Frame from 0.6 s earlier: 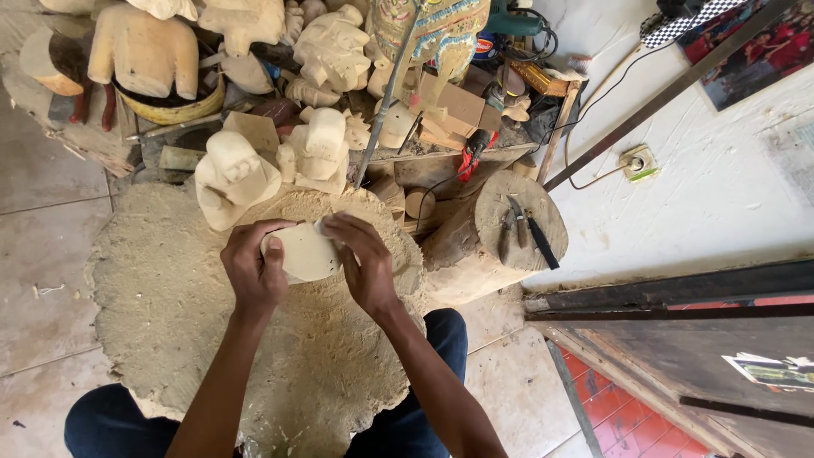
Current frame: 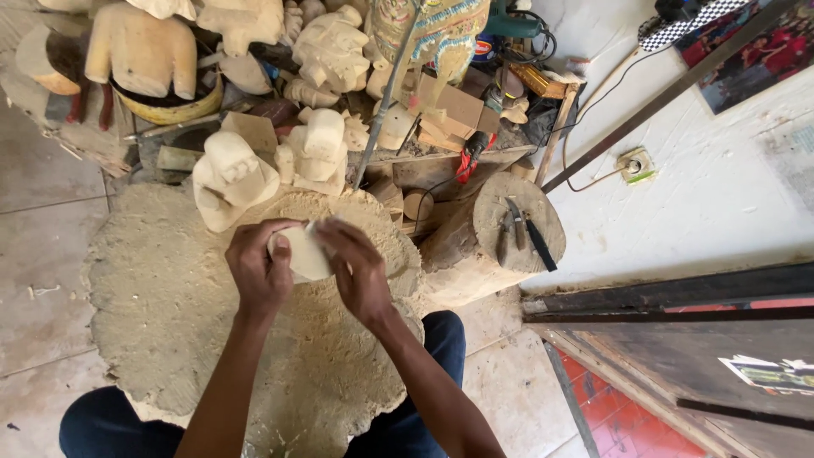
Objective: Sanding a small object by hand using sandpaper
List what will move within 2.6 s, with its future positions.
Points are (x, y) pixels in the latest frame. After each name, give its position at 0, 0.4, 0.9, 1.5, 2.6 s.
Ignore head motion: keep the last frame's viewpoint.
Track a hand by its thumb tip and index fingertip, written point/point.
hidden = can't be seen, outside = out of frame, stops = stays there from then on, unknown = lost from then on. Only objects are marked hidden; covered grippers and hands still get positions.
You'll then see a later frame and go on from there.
small piece of sandpaper: (315, 232) (308, 238) (307, 250) (324, 234) (319, 245)
left hand: (282, 238)/(299, 227) (281, 237)/(297, 227) (276, 238)/(294, 227) (257, 236)/(277, 222) (257, 236)/(276, 218)
right hand: (332, 247)/(316, 237) (322, 255)/(306, 248) (315, 265)/(300, 260) (335, 249)/(324, 244) (327, 261)/(312, 257)

